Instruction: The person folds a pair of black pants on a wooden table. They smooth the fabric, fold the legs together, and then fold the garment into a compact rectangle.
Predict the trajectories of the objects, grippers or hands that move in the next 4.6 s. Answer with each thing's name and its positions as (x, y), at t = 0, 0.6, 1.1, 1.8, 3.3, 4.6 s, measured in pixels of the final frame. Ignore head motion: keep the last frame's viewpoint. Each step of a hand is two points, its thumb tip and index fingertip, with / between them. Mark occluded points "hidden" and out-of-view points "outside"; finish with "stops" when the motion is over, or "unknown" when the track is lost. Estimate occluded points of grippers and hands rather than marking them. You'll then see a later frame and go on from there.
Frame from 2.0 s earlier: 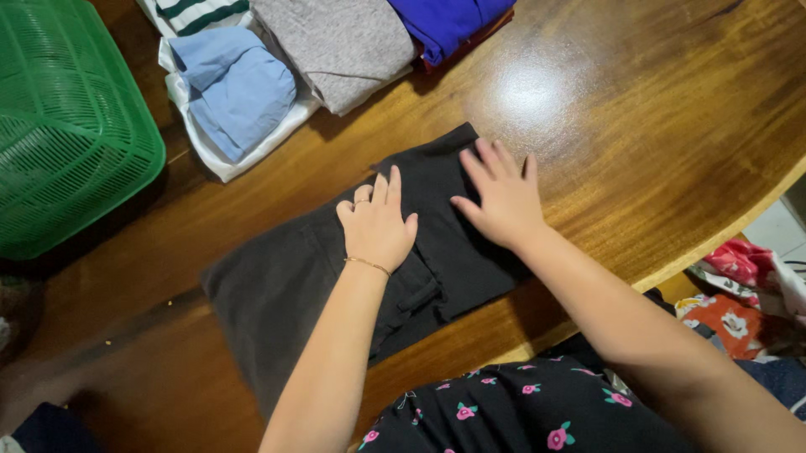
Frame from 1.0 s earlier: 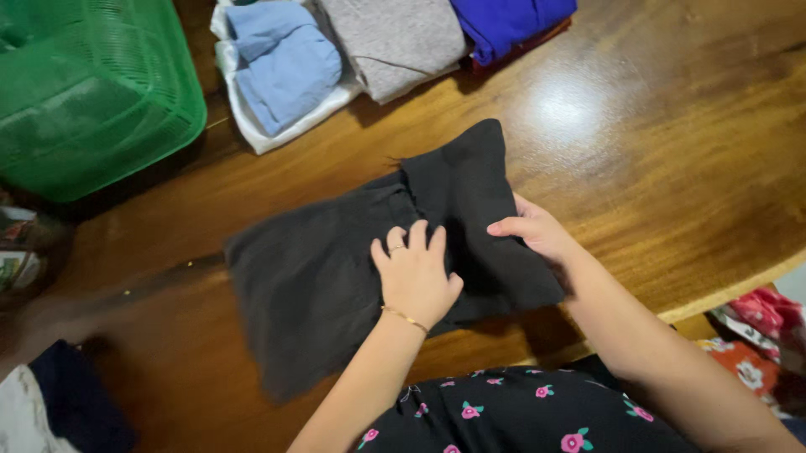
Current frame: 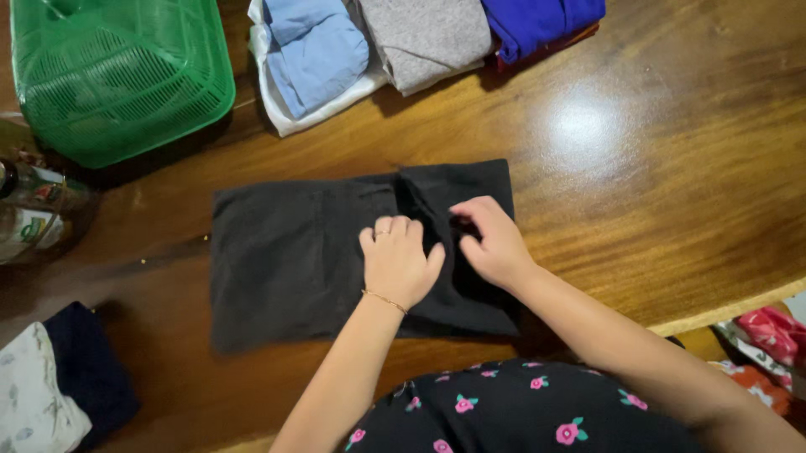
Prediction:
black pants: (365, 254) (411, 252) (418, 260) (419, 267) (360, 256) (391, 245)
left hand: (441, 246)/(418, 229) (578, 255)/(588, 224) (432, 191)/(437, 165) (394, 199)/(406, 184) (441, 245)/(425, 193) (414, 247)/(400, 203)
right hand: (463, 233)/(454, 207) (641, 212)/(656, 181) (589, 192)/(591, 147) (623, 234)/(610, 232) (472, 233)/(454, 212) (538, 212)/(549, 185)

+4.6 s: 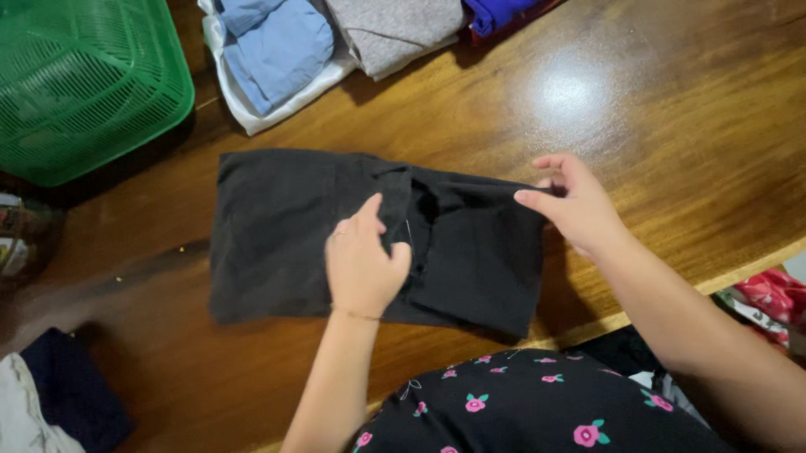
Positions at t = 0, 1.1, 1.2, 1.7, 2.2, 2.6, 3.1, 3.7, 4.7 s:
black pants: (375, 244) (317, 239) (313, 237) (273, 233) (275, 236) (273, 243) (267, 238) (240, 235) (230, 234)
left hand: (397, 245)/(378, 201) (345, 269)/(338, 236) (342, 279)/(326, 241) (286, 313)/(283, 259) (288, 308)/(261, 284) (326, 315)/(323, 312) (306, 344)/(297, 317) (256, 333)/(270, 320) (252, 222)/(248, 199)
right hand: (523, 198)/(534, 169) (355, 264)/(348, 257) (353, 271)/(345, 258) (321, 289)/(328, 282) (329, 314)/(332, 310) (296, 297)/(287, 286) (306, 302)/(291, 287) (313, 270)/(305, 258) (313, 316)/(306, 306)

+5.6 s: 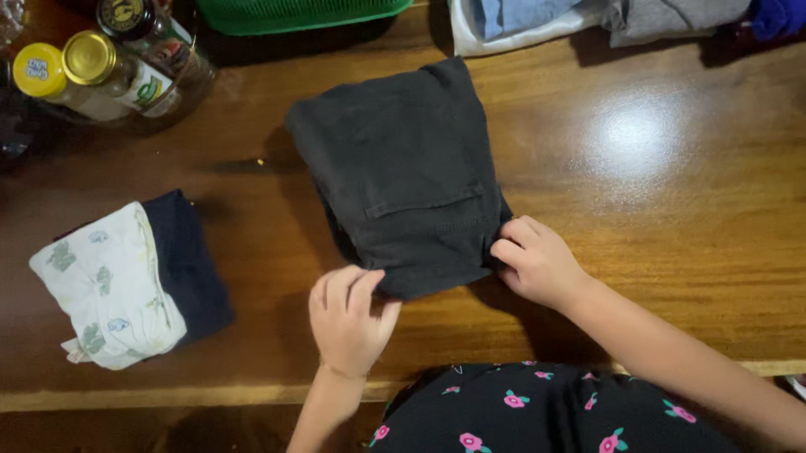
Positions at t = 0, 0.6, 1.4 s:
left hand: (388, 297)/(379, 278) (350, 288)/(353, 284) (341, 117)/(283, 91)
right hand: (505, 263)/(500, 254) (511, 262)/(508, 254) (408, 114)/(433, 54)

